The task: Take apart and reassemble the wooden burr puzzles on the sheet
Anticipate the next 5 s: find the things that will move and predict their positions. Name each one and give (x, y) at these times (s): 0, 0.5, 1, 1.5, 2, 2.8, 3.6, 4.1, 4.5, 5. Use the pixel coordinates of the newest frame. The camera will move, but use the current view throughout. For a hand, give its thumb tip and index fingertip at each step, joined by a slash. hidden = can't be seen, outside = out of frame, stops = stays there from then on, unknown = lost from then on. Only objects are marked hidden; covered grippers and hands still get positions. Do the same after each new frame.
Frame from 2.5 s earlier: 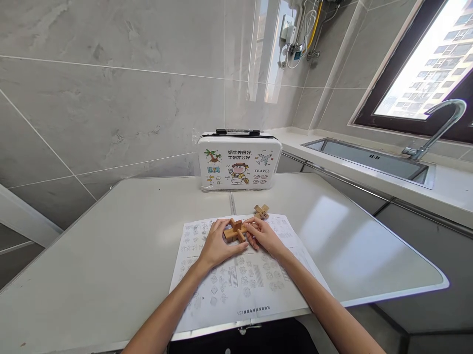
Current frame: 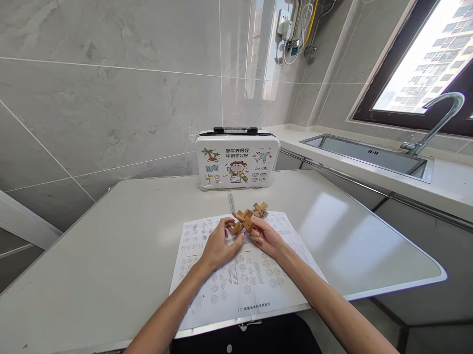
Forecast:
flat notched wooden puzzle piece: (236, 227) (231, 225) (231, 225) (222, 217) (219, 223) (214, 226) (207, 220) stops
flat notched wooden puzzle piece: (245, 220) (236, 231) (236, 230) (243, 224) (244, 224) (243, 225) (240, 228) (243, 227) stops
flat slotted wooden puzzle piece: (245, 220) (239, 227) (239, 226) (245, 219) (245, 217) (244, 218) (242, 229) (248, 219) (251, 219) (255, 221)
left hand: (242, 235)/(235, 223) (247, 241)/(230, 212) (244, 240)/(232, 213) (233, 224)/(215, 207) (225, 227)/(214, 210) (219, 229)/(219, 221) (239, 234)/(241, 236) stops
right hand: (249, 218)/(252, 223) (243, 223)/(249, 228) (244, 223)/(248, 227) (250, 215)/(255, 222) (251, 215)/(256, 220) (250, 215)/(255, 221) (247, 216)/(241, 231) (252, 217)/(252, 224) (255, 218)/(256, 226) (257, 218)/(259, 228)

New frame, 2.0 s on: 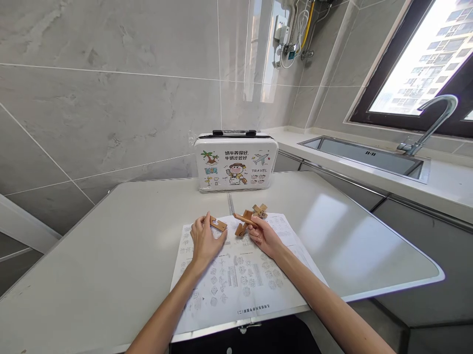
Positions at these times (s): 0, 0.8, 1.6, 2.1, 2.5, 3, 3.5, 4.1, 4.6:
flat notched wooden puzzle piece: (218, 225) (214, 229) (207, 222) stops
flat notched wooden puzzle piece: (243, 226) (242, 227) (239, 230) (242, 229) (244, 229) (245, 229) (245, 231) (232, 228) (232, 234)
flat slotted wooden puzzle piece: (245, 219) (244, 220) (241, 231) (247, 221) (251, 221) (255, 223) (262, 219) (244, 220) (245, 226)
left hand: (224, 230)/(213, 212) (219, 231)/(218, 223) (238, 236)/(241, 238) (238, 234)/(242, 234) (238, 234)/(241, 236) (238, 235)/(241, 235) (236, 236)/(239, 237) (228, 229)/(228, 236) (233, 237)/(229, 248)
right hand: (250, 217)/(256, 222) (250, 216)/(254, 223) (246, 218)/(241, 233) (251, 219)/(251, 225) (254, 219)/(255, 227) (256, 220)/(258, 230) (263, 214)/(268, 226) (249, 217)/(245, 218) (249, 223)/(248, 223)

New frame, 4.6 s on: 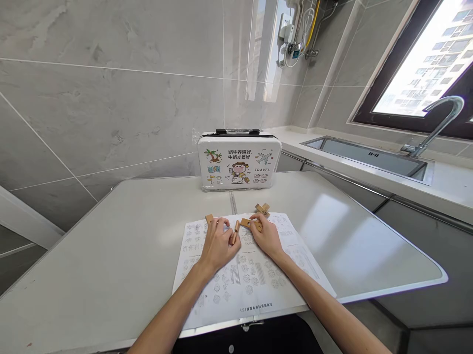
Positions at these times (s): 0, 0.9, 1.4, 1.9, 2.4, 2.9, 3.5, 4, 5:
flat notched wooden puzzle piece: (235, 232) (233, 231) (231, 230) (230, 230) (229, 232) (229, 236) (229, 238) (228, 240) hidden
flat slotted wooden puzzle piece: (248, 224) (245, 230) (246, 227) (243, 227) (243, 233) (241, 235) (240, 235) (237, 238) (211, 224)
left hand: (236, 235)/(232, 246) (236, 234)/(232, 237) (236, 232)/(229, 236) (234, 232)/(229, 233) (220, 222)/(217, 218) (242, 244)/(238, 220) (244, 247)/(241, 223) (244, 249)/(243, 224) (214, 224)/(212, 216)
right hand: (252, 222)/(251, 221) (246, 228)/(247, 224) (247, 227)/(248, 224) (245, 227)/(245, 225) (243, 230)/(242, 226) (242, 232)/(240, 226) (241, 233)/(237, 227) stops

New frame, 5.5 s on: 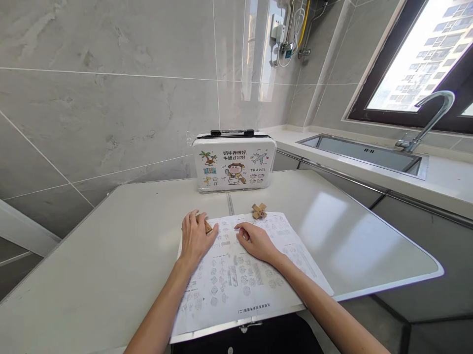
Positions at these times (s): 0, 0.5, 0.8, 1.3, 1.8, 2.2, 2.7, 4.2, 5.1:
small wooden burr puzzle: (259, 210) (259, 210) (259, 210) (259, 210) (257, 210) (250, 212) (238, 219) (232, 231) (231, 226)
left hand: (215, 224)/(209, 216) (237, 242)/(235, 247) (237, 241)/(235, 246) (236, 241)/(235, 245) (237, 241)/(235, 246) (236, 239)/(234, 245) (238, 232)/(227, 215) (243, 240)/(238, 224) (238, 230)/(233, 220)
right hand: (240, 235)/(235, 231) (241, 233)/(236, 227) (247, 226)/(248, 211) (252, 221)/(258, 209) (254, 222)/(256, 209) (251, 223)/(250, 214) (243, 225)/(242, 222) (237, 239)/(240, 238) (236, 232)/(235, 226)

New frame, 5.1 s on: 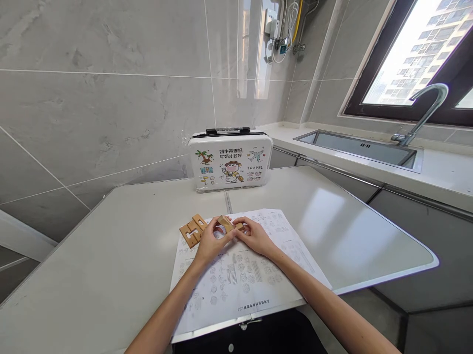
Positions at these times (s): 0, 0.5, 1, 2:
right hand: (234, 231)/(233, 225) (239, 231)/(237, 223) (237, 228)/(234, 224) (239, 223)/(243, 226)

